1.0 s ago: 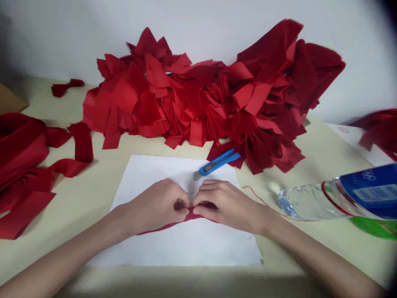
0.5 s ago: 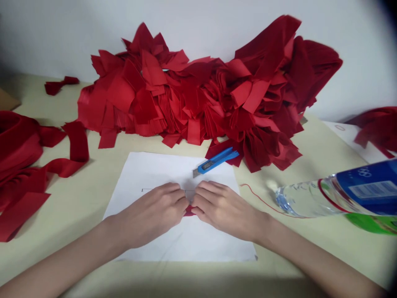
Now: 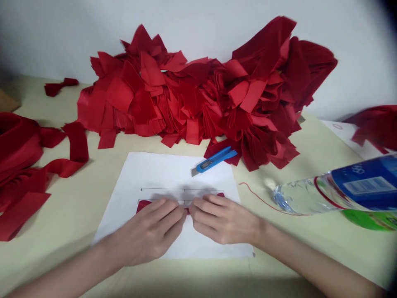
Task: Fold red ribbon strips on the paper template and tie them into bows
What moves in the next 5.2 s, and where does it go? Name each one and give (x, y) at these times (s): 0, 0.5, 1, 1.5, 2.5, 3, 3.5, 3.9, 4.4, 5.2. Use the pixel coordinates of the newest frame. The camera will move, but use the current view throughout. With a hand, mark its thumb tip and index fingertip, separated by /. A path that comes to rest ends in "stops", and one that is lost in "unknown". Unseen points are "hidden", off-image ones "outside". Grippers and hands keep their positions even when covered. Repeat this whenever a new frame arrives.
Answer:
red ribbon strip: (187, 210) (188, 209) (184, 209) (187, 199) (187, 233) (181, 213) (178, 205) (178, 194) (178, 195) (185, 191)
left hand: (177, 223)/(185, 218) (178, 215)/(185, 218) (183, 206)/(178, 217) (191, 196)/(188, 205) (193, 229)/(173, 233) (143, 213)/(155, 190) (135, 226)/(152, 209) (176, 233)/(175, 207) (170, 230)/(178, 211) (179, 188)/(184, 195)
right hand: (196, 221)/(197, 219) (191, 218)/(195, 214) (193, 207)/(194, 207) (235, 171)/(234, 160) (200, 227)/(199, 227) (189, 209)/(191, 212) (187, 202)/(191, 204) (191, 194)/(193, 197) (187, 194)/(190, 198) (190, 191)/(188, 194)

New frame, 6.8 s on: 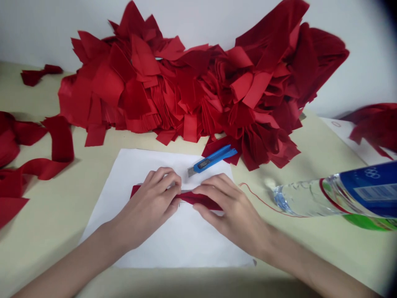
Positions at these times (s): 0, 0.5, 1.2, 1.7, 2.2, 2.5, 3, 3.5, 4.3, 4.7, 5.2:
red ribbon strip: (184, 197) (180, 196) (183, 194) (197, 193) (191, 193) (186, 194) (188, 188) (187, 187) (208, 234) (192, 256) (190, 194)
thin red thread: (258, 197) (258, 197) hidden hidden (251, 202) (267, 208) (266, 203) (266, 202) (206, 222) (201, 209) (196, 194)
left hand: (179, 194)/(181, 200) (174, 194)/(179, 198) (174, 192)/(180, 196) (197, 192)/(203, 196) (188, 187)/(198, 189) (191, 189)/(204, 193) (190, 189)/(190, 192) (191, 188)/(195, 190) (202, 237)/(207, 229) (206, 246)/(204, 251) (190, 190)/(197, 192)
right hand: (199, 202)/(194, 194) (185, 195)/(182, 198) (210, 174)/(203, 173) (251, 185)/(243, 191) (226, 192)/(226, 202) (192, 190)/(190, 196) (194, 186)/(207, 183) (195, 185)/(204, 183) (210, 223)/(205, 222) (215, 236)/(211, 245) (206, 195)/(198, 205)

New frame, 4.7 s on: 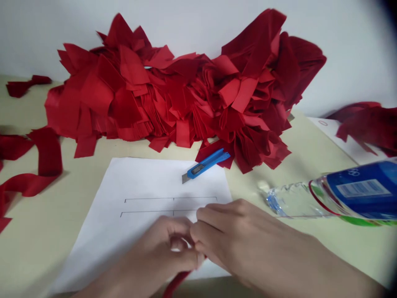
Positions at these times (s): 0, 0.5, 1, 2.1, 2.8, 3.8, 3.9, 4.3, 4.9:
red ribbon strip: (186, 269) (182, 203) (191, 220) (175, 196) (191, 248) (199, 259) (169, 247) (178, 222) (178, 207)
plastic water bottle with blue label: (339, 195) (339, 195) (339, 195) (339, 195) (339, 195) (339, 195) (339, 195) (339, 195) (337, 206)
thin red thread: (194, 218) (188, 203) hidden (180, 204) hidden hidden hidden (192, 208) (189, 200)
left hand: (200, 257)/(198, 263) (182, 199)/(189, 200) (184, 218)/(191, 224) (177, 193)/(178, 202) (196, 250)/(199, 255) (196, 256)/(192, 269) (191, 227)/(188, 238) (182, 229)/(186, 226) (182, 209)/(185, 212)
right hand: (209, 246)/(205, 256) (198, 203)/(190, 215) (198, 213)/(198, 217) (189, 204)/(183, 212) (195, 238)/(190, 242) (200, 227)/(195, 244) (200, 227)/(188, 240) (194, 209)/(195, 213) (192, 205)/(203, 201)

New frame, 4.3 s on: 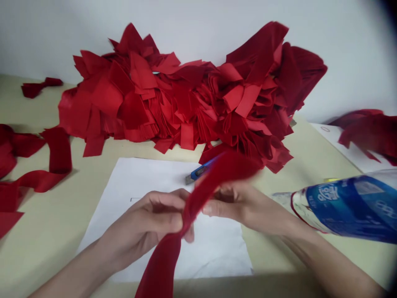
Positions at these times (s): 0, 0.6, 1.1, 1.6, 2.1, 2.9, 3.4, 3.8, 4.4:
red ribbon strip: (185, 220) (184, 206) (186, 205) (191, 203) (189, 211) (170, 193) (169, 189) (182, 201) (188, 206)
blue utility knife: (202, 171) (202, 171) (202, 171) (202, 171) (202, 171) (209, 179) (215, 169) (217, 165) (217, 165)
plastic water bottle with blue label: (332, 206) (336, 208) (336, 211) (335, 210) (342, 199) (317, 164) stops
thin red thread: (198, 208) (195, 199) (194, 200) (193, 203) (196, 209) (181, 194) (178, 189) (189, 199) (194, 203)
left hand: (189, 226)/(193, 224) (189, 208)/(191, 211) (191, 201)/(191, 204) (190, 201)/(192, 206) (195, 210)/(195, 219) (176, 189)/(175, 202) (174, 181)/(176, 193) (186, 196)/(187, 209) (189, 200)/(191, 212)
right hand: (200, 208)/(201, 212) (198, 205)/(208, 201) (197, 207)/(205, 210) (190, 205)/(193, 207) (196, 199)/(197, 200) (203, 184)/(195, 186) (206, 173)/(199, 169) (188, 204)/(190, 201) (195, 202)/(197, 205)

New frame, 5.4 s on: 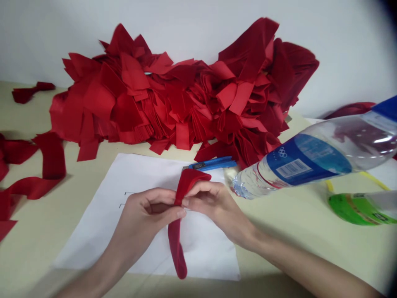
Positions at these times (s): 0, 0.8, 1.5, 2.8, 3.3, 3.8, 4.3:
red ribbon strip: (178, 207) (179, 201) (180, 201) (179, 203) (174, 207) (175, 199) (173, 201)
thin red thread: (185, 207) (186, 199) hidden hidden hidden hidden hidden
left hand: (186, 208)/(184, 200) (181, 199)/(181, 196) (182, 201)/(179, 198) (184, 208)/(184, 206) (165, 208)/(177, 197) (133, 191)/(135, 183) (135, 195)/(132, 186)
right hand: (183, 202)/(186, 203) (188, 201)/(188, 203) (180, 205)/(183, 205) (182, 206)/(180, 208) (197, 203)/(193, 189) (204, 197)/(204, 197) (203, 201)/(205, 192)

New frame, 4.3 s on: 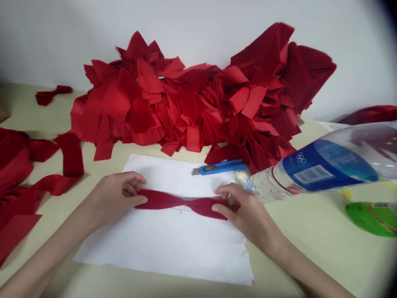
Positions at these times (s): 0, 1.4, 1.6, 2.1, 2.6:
left hand: (148, 196)/(145, 187) (158, 214)/(179, 202) (156, 213)/(178, 205) (163, 211)/(178, 206) (160, 212)/(179, 205)
right hand: (215, 205)/(216, 196) (219, 203)/(216, 201) (220, 204)/(217, 203) (223, 202)/(218, 200) (223, 199)/(219, 197)

